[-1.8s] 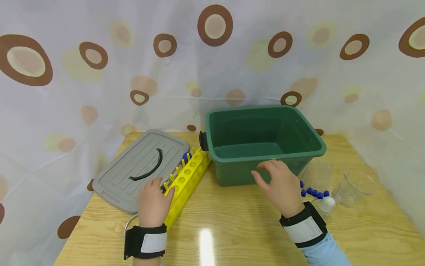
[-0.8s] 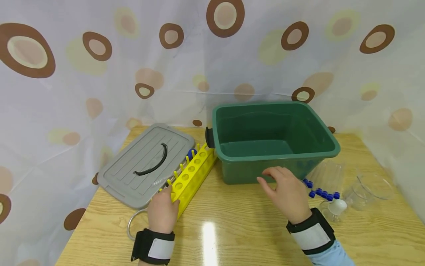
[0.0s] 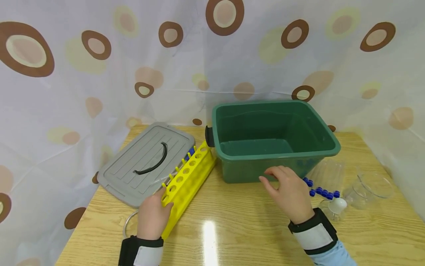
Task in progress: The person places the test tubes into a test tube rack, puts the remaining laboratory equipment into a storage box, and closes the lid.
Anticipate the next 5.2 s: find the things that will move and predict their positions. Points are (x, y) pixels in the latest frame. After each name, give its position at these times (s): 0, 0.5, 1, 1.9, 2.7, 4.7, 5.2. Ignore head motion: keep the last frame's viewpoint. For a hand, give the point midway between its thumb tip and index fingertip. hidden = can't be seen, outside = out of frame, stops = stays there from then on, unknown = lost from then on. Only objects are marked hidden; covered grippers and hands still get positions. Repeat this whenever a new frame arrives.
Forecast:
yellow test tube rack: (187, 183) (185, 200) (193, 210) (228, 216) (254, 214) (265, 200) (264, 199)
clear test tube with blue cap: (317, 180) (317, 180) (317, 180) (317, 180) (317, 180) hidden (313, 190)
left hand: (175, 193) (167, 210) (170, 219) (202, 220) (223, 213) (221, 197) (221, 196)
right hand: (266, 175) (268, 175) (252, 186) (265, 206) (288, 212) unknown

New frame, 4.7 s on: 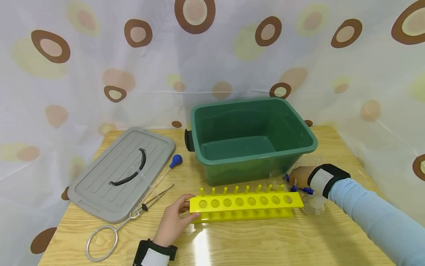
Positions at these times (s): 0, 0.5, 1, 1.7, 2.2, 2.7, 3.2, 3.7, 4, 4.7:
clear test tube with blue cap: hidden (294, 187) (295, 172) (301, 160) (284, 169) (247, 177) (213, 188) (205, 192) (204, 195) (204, 199)

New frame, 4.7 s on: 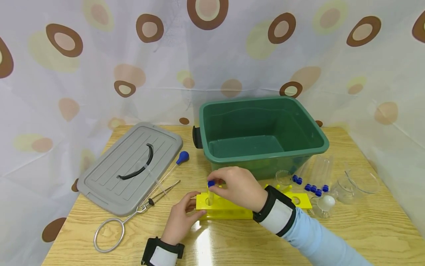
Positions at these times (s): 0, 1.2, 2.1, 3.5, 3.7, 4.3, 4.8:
clear test tube with blue cap: (305, 169) (305, 169) (305, 169) (298, 177) (297, 176) hidden hidden
right hand: (214, 184) (222, 182) (306, 178) (299, 179) (298, 177) (304, 168) (310, 163)

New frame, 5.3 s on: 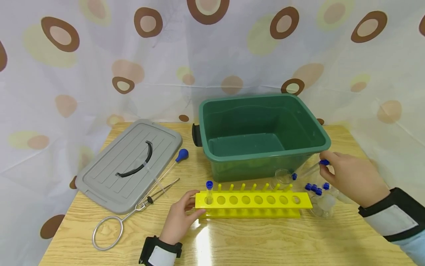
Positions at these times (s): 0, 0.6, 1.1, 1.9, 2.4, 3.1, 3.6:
clear test tube with blue cap: (310, 170) (313, 169) (289, 170) (239, 181) (228, 186) (224, 192) (223, 195)
right hand: (321, 163) (330, 158) (306, 154) (250, 168) (238, 171) (230, 178) (227, 183)

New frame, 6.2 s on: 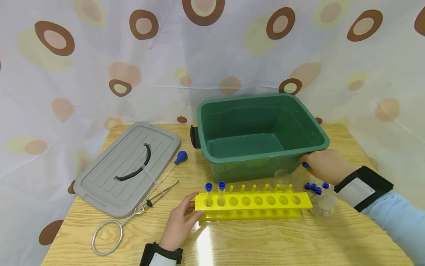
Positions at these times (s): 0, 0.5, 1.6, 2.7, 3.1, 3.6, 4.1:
clear test tube with blue cap: (300, 167) (303, 171) (265, 172) (237, 186) (236, 189) (235, 193) (234, 198)
right hand: (308, 168) (316, 166) (276, 156) (241, 172) (239, 176) (238, 181) (237, 187)

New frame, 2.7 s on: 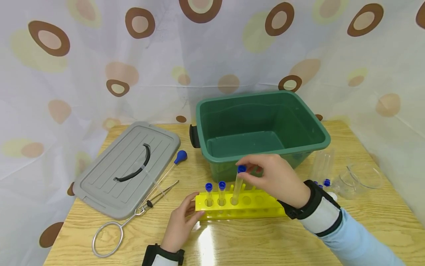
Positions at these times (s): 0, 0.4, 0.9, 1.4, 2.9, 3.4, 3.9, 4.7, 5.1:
clear test tube with blue cap: (238, 186) (237, 189) (236, 193) (234, 198) stops
clear test tube with blue cap: (315, 168) (315, 168) (315, 168) (315, 168) (315, 168) (298, 178) (294, 172) (297, 161) (294, 166)
right hand: (241, 171) (239, 176) (239, 181) (238, 186) (312, 184) (308, 183) (305, 177) (314, 162) (319, 164)

